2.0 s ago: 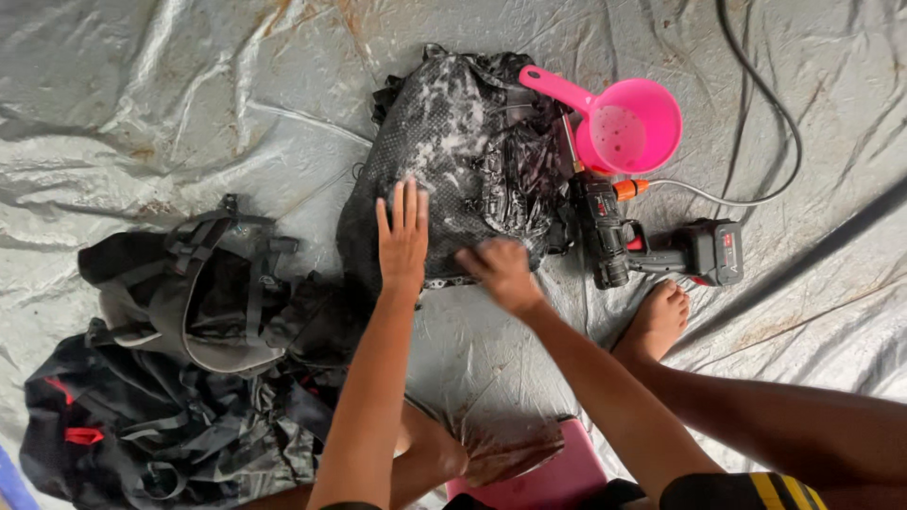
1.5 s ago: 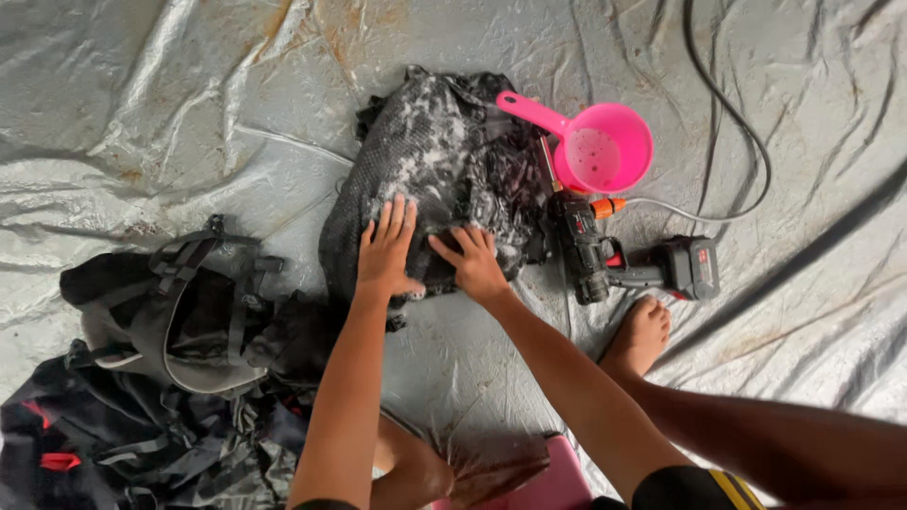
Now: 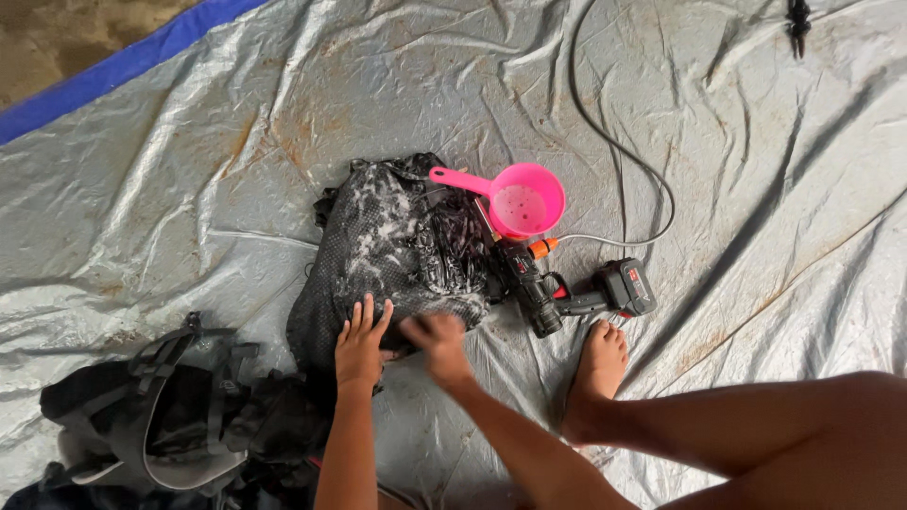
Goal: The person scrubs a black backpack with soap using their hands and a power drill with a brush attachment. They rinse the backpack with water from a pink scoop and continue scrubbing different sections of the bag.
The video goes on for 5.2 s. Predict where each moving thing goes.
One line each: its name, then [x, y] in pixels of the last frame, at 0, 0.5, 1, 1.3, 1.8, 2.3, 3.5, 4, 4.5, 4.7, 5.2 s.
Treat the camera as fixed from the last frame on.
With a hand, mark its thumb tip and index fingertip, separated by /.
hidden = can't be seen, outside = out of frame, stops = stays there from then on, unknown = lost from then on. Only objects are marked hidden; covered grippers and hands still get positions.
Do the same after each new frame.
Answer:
soapy black backpack: [394, 258] [393, 255] [393, 256] [392, 254] [398, 252] [401, 243] [397, 252] [399, 248] [404, 246] [406, 236] [411, 248]
small dark scrub brush: [421, 327] [422, 320] [407, 329] [427, 292] [425, 288] [442, 291] [416, 298] [414, 295] [415, 291] [417, 287] [510, 200]
left hand: [384, 352]/[390, 301] [388, 352]/[388, 300] [387, 357]/[385, 300] [389, 351]/[377, 294] [334, 305]/[305, 282] [388, 240]/[361, 232] [346, 289]/[339, 267] [346, 252]/[344, 215] [375, 263]/[377, 230] [379, 257]/[377, 228] [428, 302]/[389, 252]
right hand: [418, 334]/[401, 323] [423, 331]/[398, 317] [409, 340]/[382, 332] [434, 293]/[398, 283] [425, 296]/[404, 281] [432, 300]/[430, 296] [406, 313]/[408, 277] [419, 301]/[408, 274] [416, 297]/[411, 265] [412, 290]/[416, 250] [498, 208]/[500, 197]

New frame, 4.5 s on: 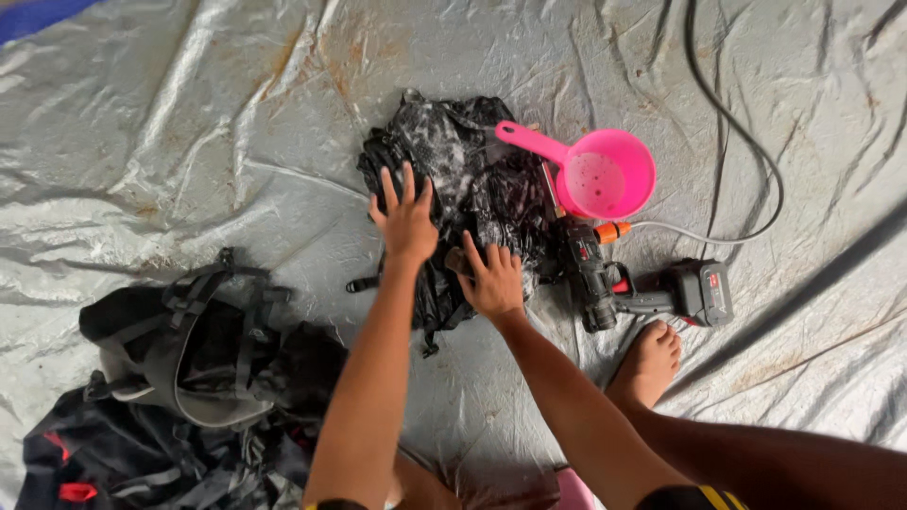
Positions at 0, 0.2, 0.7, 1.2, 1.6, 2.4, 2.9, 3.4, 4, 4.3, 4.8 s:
small dark scrub brush: [462, 261] [464, 254] [583, 163] [529, 180] [481, 169] [396, 148] [381, 133] [390, 145] [402, 155] [423, 193] [430, 207]
left hand: [421, 219]/[427, 182] [426, 213]/[428, 180] [474, 272]/[439, 211] [457, 270]/[425, 215] [455, 271]/[426, 222] stops
right hand: [462, 266]/[463, 231] [458, 256]/[469, 212] [567, 171]/[571, 157] [511, 185]/[526, 193] [421, 210]/[415, 165] [393, 163]/[380, 132] [385, 150]/[367, 117] [392, 159]/[375, 133] [402, 173]/[388, 146] [414, 207]/[408, 181] [423, 223]/[418, 195]

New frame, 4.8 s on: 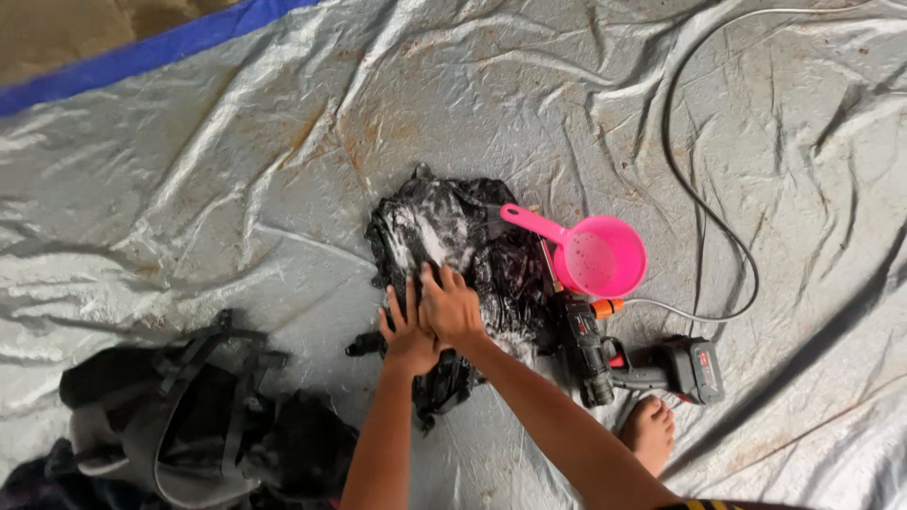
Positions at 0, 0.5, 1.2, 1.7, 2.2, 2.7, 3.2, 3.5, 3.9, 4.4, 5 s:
soapy black backpack: [462, 269] [461, 280] [464, 282] [460, 283] [440, 303] [431, 306] [427, 291] [411, 278] [424, 274] stops
cordless pressure washer gun: [626, 368] [626, 368] [626, 368] [626, 368] [626, 368] [612, 356] [573, 376] [541, 399] [577, 425] [534, 421] [541, 430]
small dark scrub brush: [435, 276] [450, 301] [594, 246] [604, 270] stops
left hand: [452, 337]/[426, 291] [430, 365]/[424, 306] [435, 358]/[420, 321] [508, 349]/[496, 299] [452, 352]/[451, 357] [487, 434]/[469, 373] [473, 370]/[474, 333] [455, 359]/[457, 330] [448, 361]/[461, 318] [430, 350]/[425, 338] [413, 346]/[410, 325]
right hand: [427, 291]/[423, 264] [438, 310]/[442, 286] [584, 252]/[598, 240] [526, 354]/[527, 324] [494, 373]/[489, 336] [621, 402]/[604, 344] [571, 394]/[559, 357] [550, 428]/[531, 387] [605, 443]/[572, 412] [552, 446]/[528, 409] [553, 447]/[529, 415]

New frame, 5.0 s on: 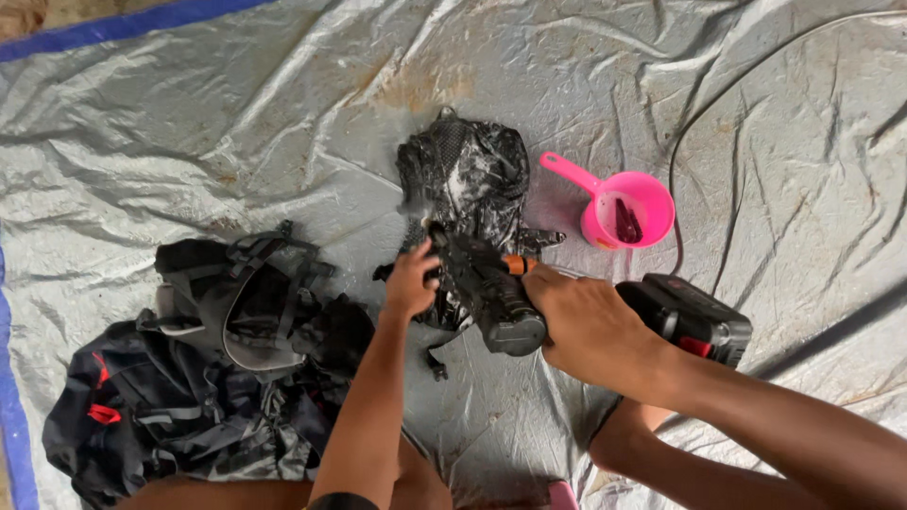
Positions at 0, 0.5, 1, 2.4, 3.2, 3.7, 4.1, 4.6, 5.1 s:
cordless pressure washer gun: [546, 305] [547, 311] [553, 331] [637, 355] [633, 337] [650, 368] [587, 308] [611, 347] [615, 302]
left hand: [440, 278]/[440, 260] [424, 257]/[417, 245] [429, 256]/[414, 226] [445, 285]/[436, 235] [495, 288]/[488, 235] [472, 297]/[482, 235] [471, 297]/[472, 259] [473, 288]/[479, 236] [484, 297]/[483, 238]
right hand: [554, 335]/[537, 307] [569, 347]/[545, 319] [577, 365]/[551, 340] [633, 372]/[605, 349] [630, 371]/[609, 339] [658, 399]/[625, 370] [585, 336]/[562, 304] [629, 378]/[597, 340] [615, 322]/[596, 290]

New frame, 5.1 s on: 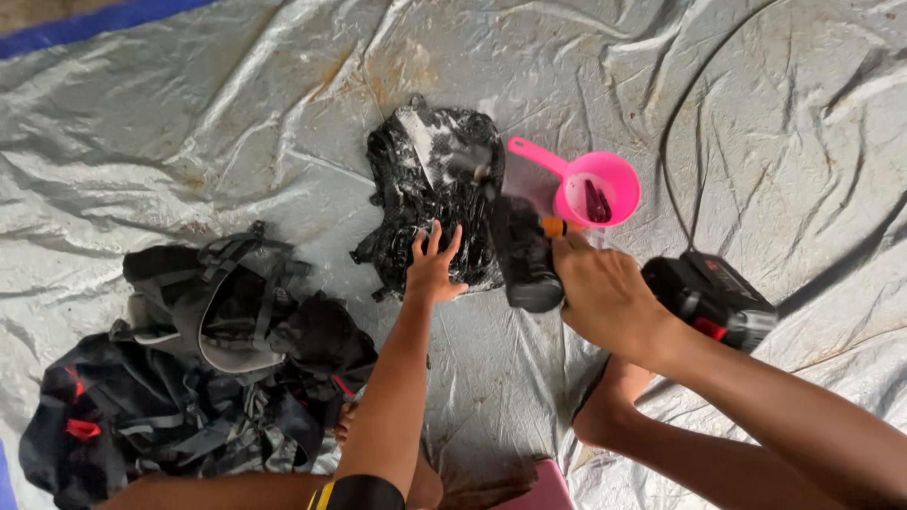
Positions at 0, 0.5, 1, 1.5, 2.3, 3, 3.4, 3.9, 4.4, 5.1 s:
soapy black backpack: [437, 198] [434, 187] [431, 198] [437, 193] [439, 190] [435, 194] [435, 194] [441, 195] [433, 196] [454, 217]
cordless pressure washer gun: [574, 276] [528, 263] [551, 282] [602, 331] [567, 288] [571, 258] [567, 263] [569, 274] [572, 274] [581, 285]
left hand: [464, 286]/[459, 227] [463, 287]/[451, 256] [452, 279]/[456, 231] [428, 262]/[450, 219] [452, 274]/[461, 226] [454, 270]/[448, 224] [454, 269]/[449, 221] [458, 268]/[450, 221] [485, 273]/[446, 231] [435, 236]/[443, 260]
right hand: [585, 299]/[566, 269] [538, 290]/[524, 265] [574, 317]/[552, 283] [633, 357]/[603, 339] [589, 321]/[566, 291] [580, 283]/[568, 252] [568, 294]/[555, 246] [568, 295]/[567, 264] [577, 309]/[569, 275] [487, 209]/[472, 224]

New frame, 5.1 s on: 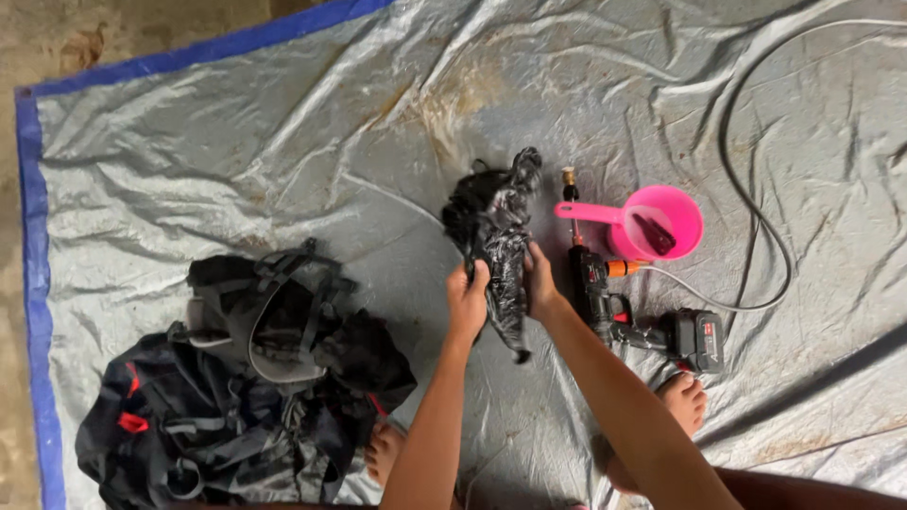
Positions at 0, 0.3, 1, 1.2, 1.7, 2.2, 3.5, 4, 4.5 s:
soapy black backpack: [496, 244] [485, 278] [500, 294] [496, 295] [478, 267] [474, 260] [464, 229] [466, 224] [472, 229]
cordless pressure washer gun: [626, 320] [626, 320] [626, 320] [626, 320] [626, 320] [626, 320] [576, 306] [586, 335] [596, 348]
left hand: [477, 261]/[483, 285] [439, 312]/[431, 308] [472, 277]/[446, 272] [479, 257]/[442, 253] [443, 257]/[412, 236] [451, 262]/[430, 230] [526, 305]/[497, 245] [482, 302]/[446, 270] [435, 298]/[430, 277]
right hand: [528, 238]/[511, 251] [505, 278]/[514, 252] [527, 243]/[556, 261] [507, 230]/[535, 234] [485, 231]/[513, 192] [503, 219]/[524, 181] [586, 338]/[576, 311] [595, 375]/[579, 329] [603, 372]/[584, 355]

